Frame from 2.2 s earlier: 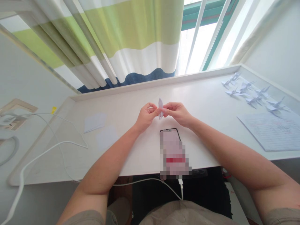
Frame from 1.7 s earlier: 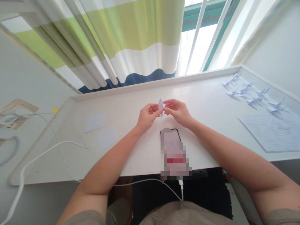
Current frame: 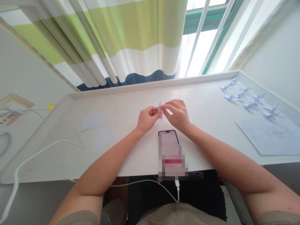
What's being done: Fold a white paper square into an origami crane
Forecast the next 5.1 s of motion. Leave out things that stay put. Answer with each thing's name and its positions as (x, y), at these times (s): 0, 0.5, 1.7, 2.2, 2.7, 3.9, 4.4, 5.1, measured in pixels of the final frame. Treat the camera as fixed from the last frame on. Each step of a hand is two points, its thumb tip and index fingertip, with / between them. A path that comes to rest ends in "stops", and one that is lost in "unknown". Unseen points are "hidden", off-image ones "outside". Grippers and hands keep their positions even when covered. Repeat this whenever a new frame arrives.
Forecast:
left hand: (166, 112)/(162, 112) (166, 114)/(162, 112) (161, 107)/(159, 107) (162, 108)/(159, 108) (164, 108)/(155, 111) (163, 109)/(159, 109) (165, 111)/(159, 109) (162, 109)/(158, 111)

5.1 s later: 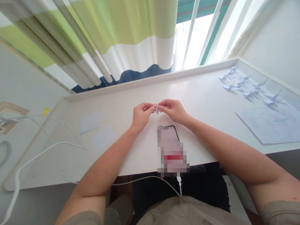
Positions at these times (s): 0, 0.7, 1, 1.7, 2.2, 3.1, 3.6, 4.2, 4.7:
left hand: (158, 105)/(154, 107) (159, 106)/(158, 107) (159, 106)/(158, 107) (160, 107)/(155, 105) (159, 107)/(152, 103) (160, 109)/(156, 106) (161, 109)/(158, 108) (158, 107)/(155, 107) (152, 104)/(151, 105)
right hand: (155, 107)/(157, 109) (156, 108)/(158, 110) (156, 107)/(158, 108) (156, 108)/(160, 107) (157, 107)/(161, 105) (161, 100)/(162, 104) (158, 105)/(158, 101) (159, 104)/(157, 102) (157, 108)/(154, 107)

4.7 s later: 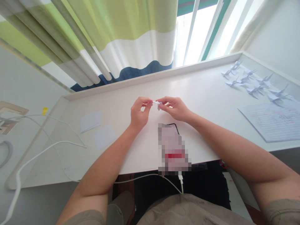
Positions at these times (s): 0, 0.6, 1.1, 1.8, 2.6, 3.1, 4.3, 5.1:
left hand: (152, 102)/(152, 103) (157, 107)/(159, 105) (158, 105)/(156, 106) (160, 104)/(155, 102) (159, 104)/(157, 105) (159, 104)/(153, 105) (159, 104)/(158, 105) (162, 106)/(160, 106)
right hand: (157, 106)/(155, 104) (160, 102)/(161, 103) (157, 107)/(158, 103) (159, 100)/(161, 101) (158, 103)/(162, 101) (158, 102)/(162, 102) (158, 104)/(157, 102) (160, 103)/(162, 105)

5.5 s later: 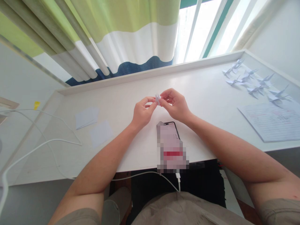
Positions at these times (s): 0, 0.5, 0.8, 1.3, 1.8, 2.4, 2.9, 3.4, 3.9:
left hand: (158, 102)/(157, 104) (159, 101)/(156, 103) (159, 102)/(157, 104) (159, 106)/(157, 107) (159, 104)/(158, 107) (160, 101)/(154, 103) (161, 101)/(154, 102) (159, 102)/(153, 100) (161, 102)/(154, 97)

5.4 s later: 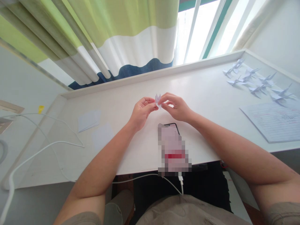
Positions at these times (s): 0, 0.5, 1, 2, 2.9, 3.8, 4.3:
left hand: (158, 103)/(154, 103) (162, 104)/(155, 103) (163, 105)/(155, 104) (163, 109)/(160, 102) (160, 104)/(156, 103) (161, 105)/(158, 104) (159, 103)/(155, 102)
right hand: (161, 105)/(158, 107) (157, 107)/(163, 104) (159, 107)/(166, 99) (164, 97)/(161, 100) (159, 108)/(157, 103) (157, 107)/(161, 108) (159, 102)/(161, 103)

